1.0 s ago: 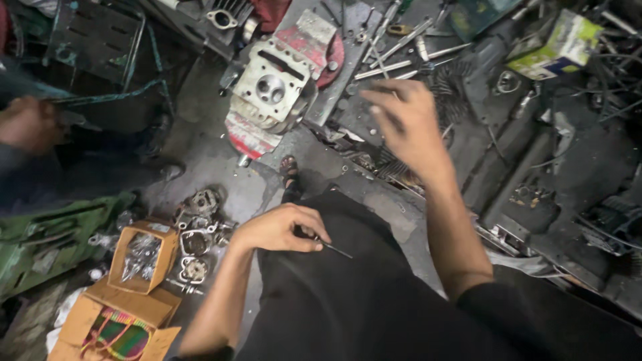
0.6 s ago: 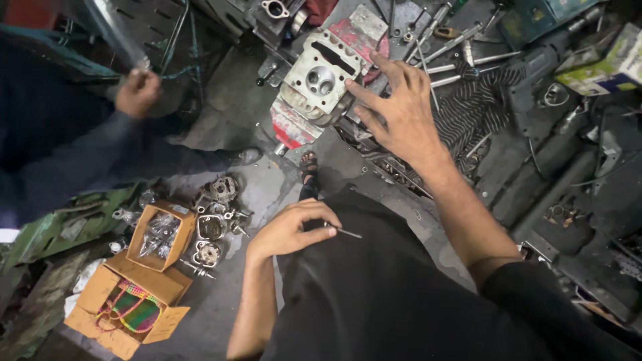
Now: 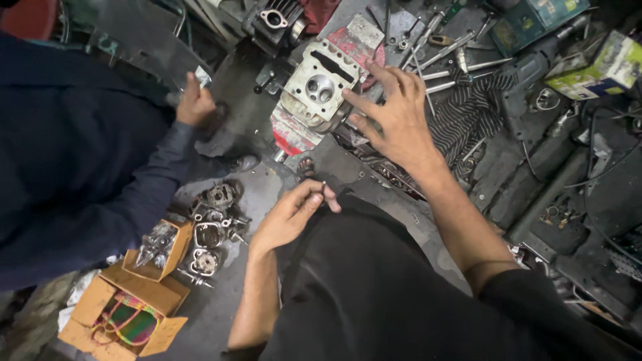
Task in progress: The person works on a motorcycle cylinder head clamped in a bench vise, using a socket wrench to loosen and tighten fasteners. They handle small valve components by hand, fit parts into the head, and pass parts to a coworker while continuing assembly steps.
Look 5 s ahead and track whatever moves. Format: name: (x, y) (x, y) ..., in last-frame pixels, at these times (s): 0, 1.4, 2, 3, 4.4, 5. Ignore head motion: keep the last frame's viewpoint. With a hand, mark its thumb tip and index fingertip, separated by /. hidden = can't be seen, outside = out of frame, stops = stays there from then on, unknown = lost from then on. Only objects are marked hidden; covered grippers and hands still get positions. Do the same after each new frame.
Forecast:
small metal engine valve: (324, 191) hidden hidden (363, 172) (350, 154) (376, 165)
left hand: (320, 196)/(330, 197) (323, 145)/(326, 148) (315, 145)/(316, 148) (357, 174)/(359, 175) (358, 165)/(327, 169) (370, 181)/(352, 176)
right hand: (357, 117)/(351, 92) (443, 113)/(401, 102) (450, 104)/(402, 108) (457, 190)/(390, 140) (381, 199)/(378, 138) (375, 207)/(375, 168)

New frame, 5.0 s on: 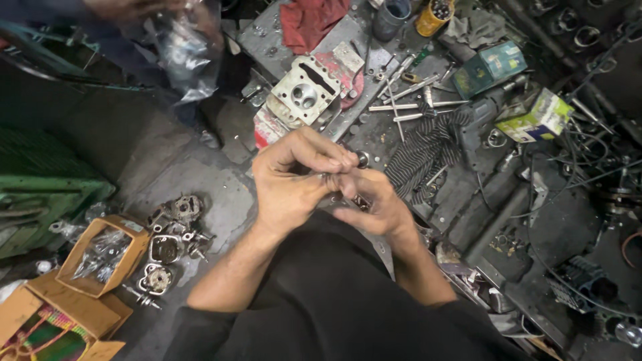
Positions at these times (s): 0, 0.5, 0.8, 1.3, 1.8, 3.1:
small metal engine valve: (349, 165) (356, 178) (354, 175) (358, 180) (351, 177) (352, 178)
left hand: (343, 173)/(327, 167) (351, 180)/(340, 181) (350, 181)/(339, 179) (354, 183)/(346, 178) (363, 189)/(319, 176) (350, 183)/(344, 172)
right hand: (345, 213)/(348, 170) (361, 239)/(377, 154) (344, 194)/(357, 157) (361, 207)/(371, 162) (360, 206)/(370, 162) (361, 201)/(370, 166)

